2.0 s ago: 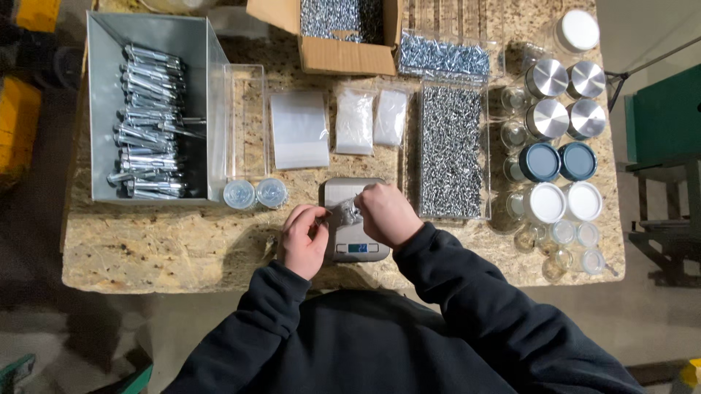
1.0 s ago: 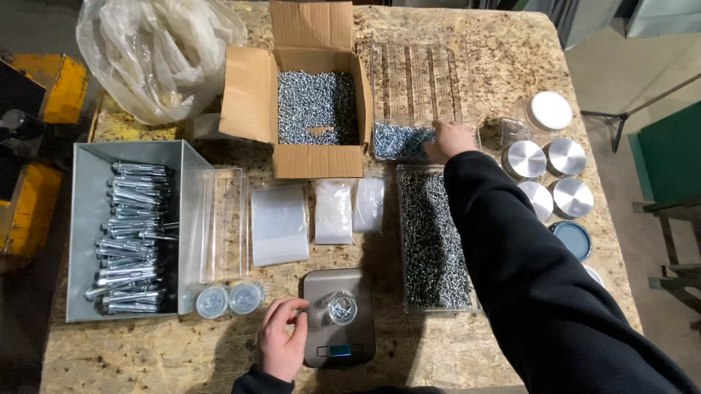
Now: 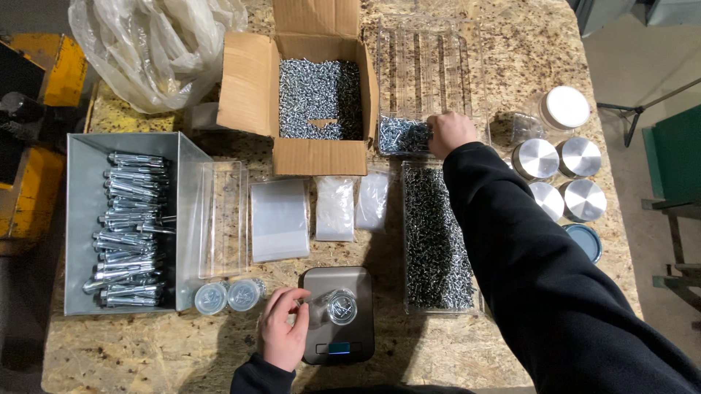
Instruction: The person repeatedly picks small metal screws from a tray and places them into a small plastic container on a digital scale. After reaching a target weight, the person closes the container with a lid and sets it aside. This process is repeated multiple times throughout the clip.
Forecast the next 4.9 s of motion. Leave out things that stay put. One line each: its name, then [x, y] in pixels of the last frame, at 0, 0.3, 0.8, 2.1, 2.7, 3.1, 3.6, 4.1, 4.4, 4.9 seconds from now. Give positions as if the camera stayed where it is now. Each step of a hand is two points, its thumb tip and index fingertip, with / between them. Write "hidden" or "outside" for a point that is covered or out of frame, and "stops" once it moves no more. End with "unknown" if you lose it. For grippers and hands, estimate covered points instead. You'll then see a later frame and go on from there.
pinch of small silver screws: hidden hidden [436, 131] [444, 130] [438, 121] [433, 130] [380, 264] [352, 308] [348, 311] [336, 312]
left hand: [304, 304]/[309, 297] [300, 308]/[306, 299] [295, 310]/[302, 303] [292, 321]/[301, 311] [292, 325]/[301, 316] [295, 321]/[302, 312] [303, 316]/[309, 309] [305, 328]/[310, 320] [311, 329]/[316, 321] [311, 327]/[317, 320]
right hand: [443, 131]/[435, 132] [445, 128]/[436, 138] [440, 134]/[436, 129] [442, 132]/[448, 130] [437, 121]/[448, 119] [433, 131]/[442, 129] [380, 270]/[387, 259] [354, 316]/[354, 303] [351, 318]/[350, 307] [347, 316]/[352, 318]

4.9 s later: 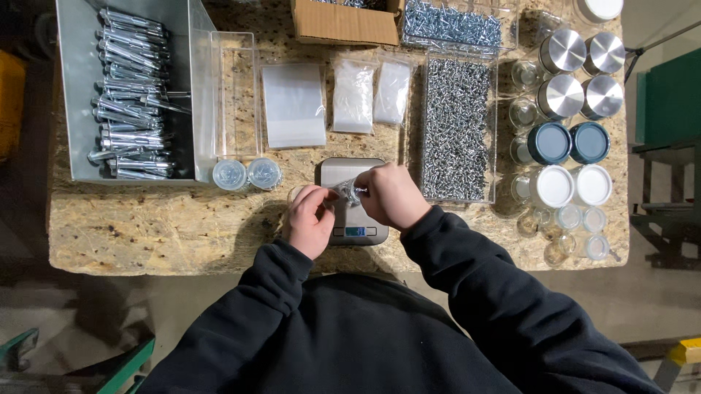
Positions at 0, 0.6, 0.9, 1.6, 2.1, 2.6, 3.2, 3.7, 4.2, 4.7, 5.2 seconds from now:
pinch of small silver screws: hidden hidden hidden hidden [471, 29] [477, 22] [485, 10] [475, 31] [367, 185] [351, 190] [351, 192]
left hand: [328, 206]/[333, 198] [331, 198]/[337, 190] [328, 195]/[334, 185] [318, 194]/[325, 187] [312, 206]/[319, 189] [303, 207]/[308, 191] [311, 205]/[318, 190] [319, 201]/[323, 184] [320, 198]/[324, 183] [341, 192]/[342, 182] [343, 192]/[344, 181]
right hand: [363, 195]/[368, 197] [435, 123]/[435, 114] [464, 34]/[468, 17] [474, 35]/[471, 35] [474, 33]/[470, 30] [477, 24]/[480, 23] [484, 12]/[490, 8] [474, 26]/[483, 16] [372, 194]/[372, 188] [360, 192]/[366, 197] [362, 194]/[367, 198]

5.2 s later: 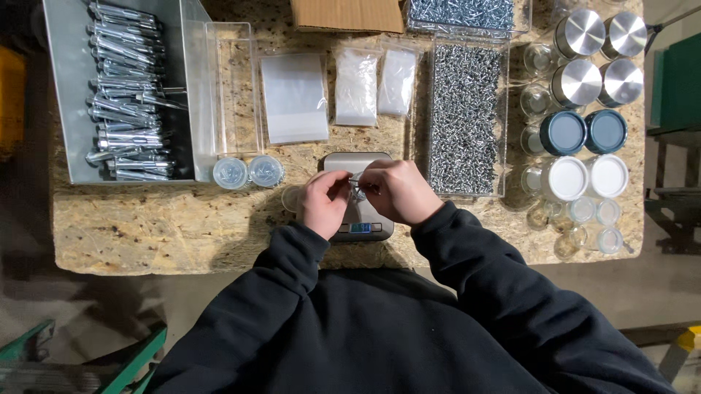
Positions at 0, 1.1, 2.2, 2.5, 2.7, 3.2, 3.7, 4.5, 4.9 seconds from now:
pinch of small silver screws: hidden hidden hidden hidden [453, 6] outside outside [375, 180] [363, 180]
left hand: [347, 185]/[348, 174] [356, 188]/[355, 179] [327, 184]/[334, 181] [327, 184]/[335, 181] [328, 185]/[335, 182] [326, 182]/[334, 180] [325, 187]/[333, 184] [355, 197]/[365, 153] [358, 181]/[363, 168]
right hand: [367, 188]/[372, 192] [404, 168]/[394, 156] [460, 8]/[455, 16] [462, 11]/[451, 10] [462, 7]/[451, 7] outside outside [379, 190]/[377, 182] [377, 189]/[374, 190]

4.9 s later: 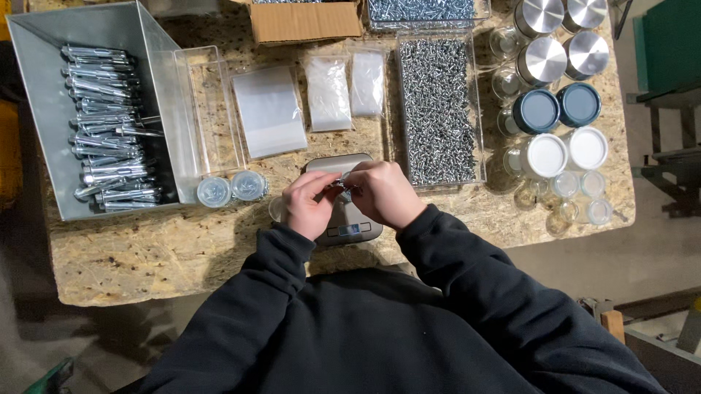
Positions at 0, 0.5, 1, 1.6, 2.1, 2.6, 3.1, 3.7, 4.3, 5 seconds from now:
pinch of small silver screws: hidden hidden hidden hidden hidden hidden outside outside outside [387, 116]
left hand: [338, 185]/[341, 172] [339, 188]/[341, 186] [338, 188]/[335, 176] [315, 198]/[319, 185] [311, 193]/[318, 182] [312, 188]/[318, 181] [310, 188]/[317, 179] [310, 190]/[316, 182] [311, 191]/[319, 185] [324, 189]/[325, 173]
right hand: [357, 191]/[353, 192] [354, 192]/[351, 183] [393, 165]/[386, 153] [420, 11]/outside [411, 17]/[399, 6] outside/[419, 13] outside outside outside [377, 123]/[389, 108]

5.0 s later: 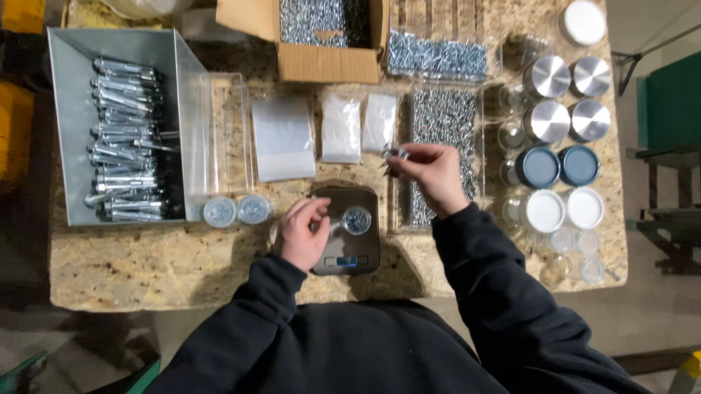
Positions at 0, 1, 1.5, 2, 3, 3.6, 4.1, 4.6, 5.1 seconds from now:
pinch of small silver screws: [393, 156] [349, 218] [349, 219] [352, 220] hidden hidden hidden hidden hidden
left hand: [324, 218]/[327, 203] [343, 221]/[348, 206] [342, 220]/[349, 214] [341, 221]/[347, 217] [347, 232]/[342, 214] [350, 239]/[345, 206] [315, 224]/[323, 208] [310, 220]/[319, 202] [311, 218]/[320, 204]
right hand: [383, 162]/[396, 148] [359, 226]/[351, 220] [356, 227]/[350, 224] [359, 230]/[354, 224] [363, 226]/[353, 224] [371, 233]/[364, 223] [458, 81]/[457, 65] [455, 64]/[452, 52] [468, 51]/[462, 56]

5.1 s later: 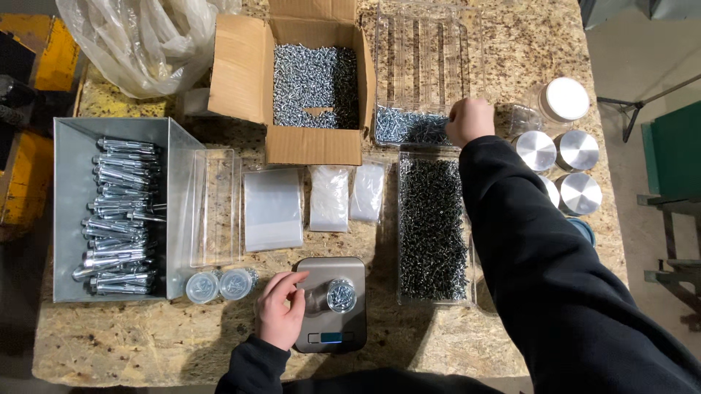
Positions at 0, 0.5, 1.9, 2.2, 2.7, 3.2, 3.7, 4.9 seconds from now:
pinch of small silver screws: [448, 121] [466, 113] [342, 301] [343, 298] [341, 297] [341, 298] hidden hidden
left hand: [297, 290]/[306, 276] [295, 293]/[304, 278] [300, 322]/[309, 310] [300, 324]/[308, 313] [302, 321]/[310, 310] [306, 319]/[314, 309] [297, 326]/[305, 313] [294, 301]/[304, 286]
right hand: [457, 120]/[452, 124] [465, 110]/[474, 109] [351, 306]/[346, 309] [352, 298]/[348, 299] [347, 300]/[347, 300] [351, 300]/[344, 298] [431, 180]/[433, 163] [448, 111]/[448, 113]

